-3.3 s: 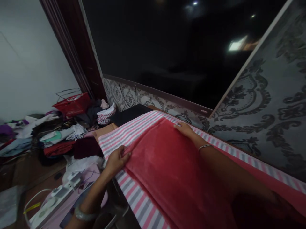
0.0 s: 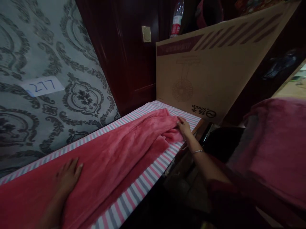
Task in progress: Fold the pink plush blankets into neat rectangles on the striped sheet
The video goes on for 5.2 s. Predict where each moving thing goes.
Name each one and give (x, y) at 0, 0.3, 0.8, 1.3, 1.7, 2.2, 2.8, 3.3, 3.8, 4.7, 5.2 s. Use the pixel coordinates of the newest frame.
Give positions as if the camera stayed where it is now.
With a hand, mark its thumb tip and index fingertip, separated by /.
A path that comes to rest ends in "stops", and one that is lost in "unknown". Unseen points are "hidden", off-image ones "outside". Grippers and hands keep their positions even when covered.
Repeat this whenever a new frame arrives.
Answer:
pink plush blanket: (81, 175) (84, 174) (88, 170) (89, 169) (87, 166) (91, 169) (77, 180) (75, 184) (57, 198) (46, 217) (47, 216)
right hand: (176, 119)/(177, 114) (184, 122)/(184, 118) (190, 124)/(193, 117) (184, 129)/(184, 127) (182, 132)/(183, 127) (181, 135)/(180, 130) (169, 128)/(167, 120) (160, 126)/(158, 127) (137, 132)/(138, 127) (119, 145)/(114, 141) (117, 143)/(111, 138)

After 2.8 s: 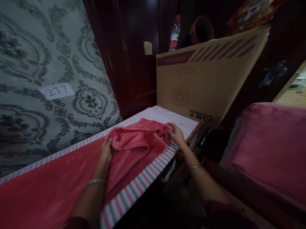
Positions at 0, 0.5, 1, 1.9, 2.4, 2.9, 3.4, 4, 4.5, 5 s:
pink plush blanket: (81, 175) (79, 179) (62, 192) (52, 208) (53, 207) (64, 197) (89, 177) (90, 176) (80, 173) (97, 166)
left hand: (113, 136)/(113, 135) (111, 140)/(112, 139) (108, 141)/(110, 141) (112, 144)/(113, 141) (116, 145)/(116, 146) (118, 144)/(120, 138) (125, 149)/(127, 143) (146, 168)/(148, 159) (120, 154)/(124, 151) (137, 171)/(143, 167)
right hand: (167, 130)/(166, 123) (159, 129)/(157, 129) (138, 134)/(139, 129) (120, 145)/(116, 141) (118, 143)/(113, 138) (137, 121)/(137, 122) (185, 122)/(186, 123) (190, 114)/(192, 114) (171, 95)/(172, 93) (184, 122)/(183, 120)

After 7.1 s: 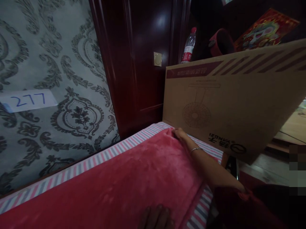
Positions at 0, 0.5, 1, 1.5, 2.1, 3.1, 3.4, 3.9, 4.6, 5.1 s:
pink plush blanket: (91, 200) (92, 201) (95, 201) (95, 209) (79, 222) (96, 209) (103, 203) (104, 195) (106, 191) (99, 198)
right hand: (170, 126)/(170, 127) (170, 130)/(170, 132) (174, 130)/(174, 134) (195, 146)/(197, 148) (204, 149)/(204, 149) (164, 128)/(166, 130) (165, 127)/(167, 128) (163, 123)/(165, 123) (168, 127)/(170, 132) (181, 139)/(183, 141)

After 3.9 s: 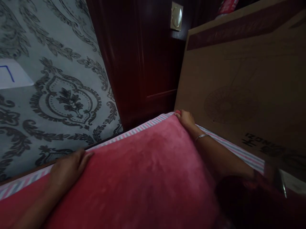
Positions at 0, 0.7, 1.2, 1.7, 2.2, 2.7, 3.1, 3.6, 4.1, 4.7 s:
pink plush blanket: (100, 194) (103, 188) (94, 199) (70, 225) outside outside outside outside outside outside
left hand: (91, 153)/(85, 160) (95, 155)/(92, 162) (96, 154)/(91, 162) (177, 228)/(171, 216) outside outside/(138, 207) outside outside outside (9, 200)/(6, 205)
right hand: (175, 114)/(177, 114) (181, 119)/(183, 126) (198, 136)/(201, 138) (207, 143)/(212, 145) (214, 144)/(217, 142) (186, 166)/(188, 151) (187, 168)/(189, 153) (188, 169)/(189, 153) (103, 204)/(100, 180) (93, 216)/(96, 191)

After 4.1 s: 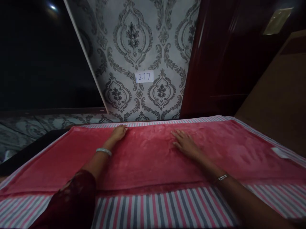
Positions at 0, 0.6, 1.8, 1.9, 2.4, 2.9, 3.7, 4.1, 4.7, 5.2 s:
pink plush blanket: (143, 156) (144, 157) (156, 141) stops
left hand: (127, 128)/(127, 127) (134, 125)/(130, 127) (158, 132)/(157, 125) (158, 132)/(157, 125) (167, 133)/(166, 127) (184, 159)/(189, 148) (166, 170)/(166, 156) (168, 175)/(167, 159) (141, 160)/(142, 150) (115, 154)/(112, 145)
right hand: (174, 142)/(171, 132) (168, 145)/(166, 138) (229, 125)/(229, 121) (229, 125)/(229, 120) (196, 133)/(195, 125) (262, 144)/(264, 137) (194, 161)/(191, 149) (246, 160)/(247, 153) (162, 148)/(160, 140) (134, 154)/(137, 144)

